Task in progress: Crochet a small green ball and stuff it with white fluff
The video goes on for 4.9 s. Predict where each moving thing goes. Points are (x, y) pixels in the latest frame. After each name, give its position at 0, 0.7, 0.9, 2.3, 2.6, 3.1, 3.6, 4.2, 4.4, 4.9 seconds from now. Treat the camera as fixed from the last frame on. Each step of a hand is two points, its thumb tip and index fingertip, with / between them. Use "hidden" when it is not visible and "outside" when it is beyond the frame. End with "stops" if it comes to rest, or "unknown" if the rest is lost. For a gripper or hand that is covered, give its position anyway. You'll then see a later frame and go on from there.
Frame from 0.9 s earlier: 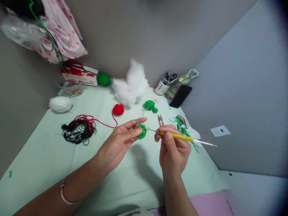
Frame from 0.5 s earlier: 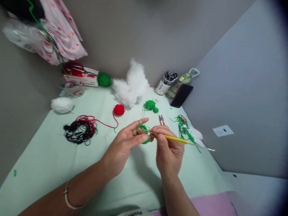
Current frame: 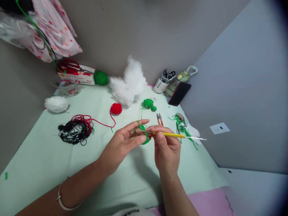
yellow-handled crochet hook: (174, 135) (182, 134) (183, 139) (175, 129) (179, 146) (174, 138) (178, 132) (180, 135) (156, 166) (175, 142)
left hand: (149, 135)/(150, 120) (145, 134)/(147, 122) (145, 135)/(146, 123) (146, 132)/(149, 123) (144, 134)/(146, 123) (148, 134)/(149, 121) (144, 130)/(147, 121) (144, 133)/(147, 123) (145, 132)/(145, 119) (149, 133)/(148, 120)
right hand: (157, 130)/(152, 130) (167, 131)/(158, 132) (163, 136)/(155, 134) (166, 127)/(157, 130) (158, 140)/(150, 134) (158, 133)/(151, 133) (166, 129)/(159, 130) (164, 133)/(155, 132) (146, 143)/(140, 138) (153, 135)/(148, 132)

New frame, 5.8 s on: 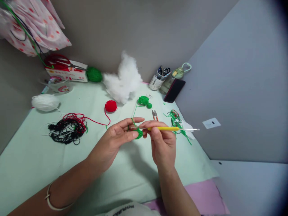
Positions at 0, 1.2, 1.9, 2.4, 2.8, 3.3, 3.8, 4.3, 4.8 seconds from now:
yellow-handled crochet hook: (166, 128) (170, 132) (167, 131) (169, 126) (163, 155) (167, 136) (169, 132) (166, 129) (171, 125)
left hand: (141, 131)/(144, 120) (142, 131)/(143, 118) (141, 131)/(146, 119) (139, 134)/(142, 120) (139, 133)/(137, 114) (142, 133)/(144, 119) (140, 129)/(142, 117) (142, 133)/(144, 119) (139, 133)/(142, 120)
right hand: (153, 126)/(145, 127) (156, 129)/(148, 130) (152, 127)/(147, 126) (158, 126)/(150, 128) (143, 140)/(134, 136) (149, 130)/(143, 128) (154, 129)/(148, 128) (153, 127)/(145, 128) (161, 125)/(151, 129)

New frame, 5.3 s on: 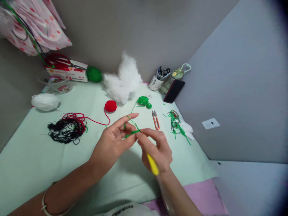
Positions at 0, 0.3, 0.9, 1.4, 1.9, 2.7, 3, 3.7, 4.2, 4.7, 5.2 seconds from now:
yellow-handled crochet hook: (152, 163) (172, 132) (171, 130) (171, 126) (176, 136) (169, 132) (170, 124) (172, 140) (174, 140) (152, 154) (168, 128)
small green crochet piece: (135, 132) (138, 133) (135, 131) (136, 133) (136, 131) (140, 134) (136, 133) (134, 130) (134, 129) (135, 135) (139, 134)
left hand: (141, 131)/(139, 114) (138, 128)/(142, 117) (139, 128)/(142, 117) (137, 131)/(140, 120) (138, 128)/(141, 117) (142, 132)/(146, 118) (139, 132)/(142, 118) (138, 130)/(138, 115) (137, 126)/(141, 117) (140, 128)/(142, 118) (142, 133)/(144, 118)
right hand: (141, 140)/(133, 136) (159, 129)/(151, 128) (156, 128)/(150, 127) (159, 125)/(150, 127) (159, 131)/(152, 129) (152, 127)/(145, 126) (161, 124)/(151, 128) (153, 133)/(146, 132) (157, 133)/(150, 130) (143, 136)/(135, 132) (155, 126)/(149, 126)

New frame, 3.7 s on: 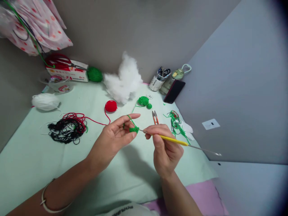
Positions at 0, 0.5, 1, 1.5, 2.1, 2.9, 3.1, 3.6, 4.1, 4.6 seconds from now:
yellow-handled crochet hook: (173, 140) (175, 140) (152, 155) (169, 129) (171, 143) (163, 149) (174, 133) (167, 143) (167, 124) (174, 139)
small green crochet piece: (134, 130) (134, 129) (136, 135) (140, 134) (133, 132) (138, 132) (136, 131) (137, 132) (137, 133) (133, 131)
left hand: (139, 131)/(139, 115) (138, 126)/(142, 117) (140, 128)/(143, 118) (142, 133)/(144, 118) (140, 132)/(139, 117) (141, 128)/(143, 119) (141, 131)/(140, 114) (139, 126)/(144, 120) (140, 131)/(142, 121) (137, 133)/(140, 119)
right hand: (154, 134)/(147, 133) (158, 134)/(151, 131) (143, 136)/(136, 132) (155, 126)/(149, 126) (154, 136)/(147, 133) (147, 136)/(141, 131) (161, 130)/(152, 130) (151, 134)/(146, 130) (159, 124)/(150, 128) (157, 136)/(149, 133)

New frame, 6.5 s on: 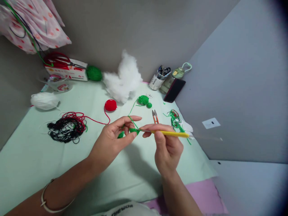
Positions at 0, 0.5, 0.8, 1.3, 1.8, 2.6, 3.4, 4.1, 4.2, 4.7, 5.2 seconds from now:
yellow-handled crochet hook: (174, 134) (174, 133) (156, 152) (169, 128) (161, 152) (174, 131) (172, 130) (169, 138) (153, 157) (168, 133) (165, 130)
small green crochet piece: (134, 131) (137, 132) (135, 129) (140, 132) (134, 130) (136, 132) (136, 130) (133, 131) (135, 131) (137, 131) (138, 133)
right hand: (157, 131)/(148, 129) (159, 129)/(151, 129) (143, 135)/(136, 131) (154, 125)/(146, 124) (144, 137)/(136, 132) (159, 127)/(152, 128) (158, 127)/(151, 126) (150, 134)/(141, 129) (140, 138)/(133, 133) (148, 129)/(142, 127) (152, 126)/(146, 125)

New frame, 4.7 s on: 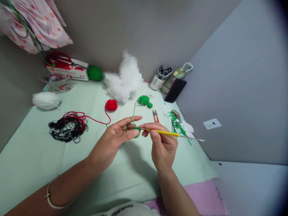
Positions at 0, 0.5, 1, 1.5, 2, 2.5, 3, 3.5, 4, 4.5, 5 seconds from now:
yellow-handled crochet hook: (167, 133) (165, 130) (171, 129) (175, 132) (171, 125) (168, 146) (152, 154) (169, 126) (172, 143) (149, 160) (164, 140)
left hand: (143, 130)/(143, 118) (140, 128)/(142, 116) (139, 130)/(140, 119) (138, 126)/(139, 115) (139, 129)/(140, 118) (139, 127)/(142, 118) (140, 127)/(143, 120) (139, 129)/(142, 119) (138, 129)/(139, 116) (141, 129)/(139, 114) (142, 127)/(141, 116)
right hand: (148, 129)/(142, 127) (152, 126)/(145, 125) (158, 127)/(149, 127) (160, 128)/(154, 127) (162, 124)/(152, 126) (151, 134)/(144, 130) (143, 136)/(136, 131) (158, 124)/(149, 124) (154, 137)/(147, 131) (141, 139)/(135, 132) (144, 133)/(138, 128)

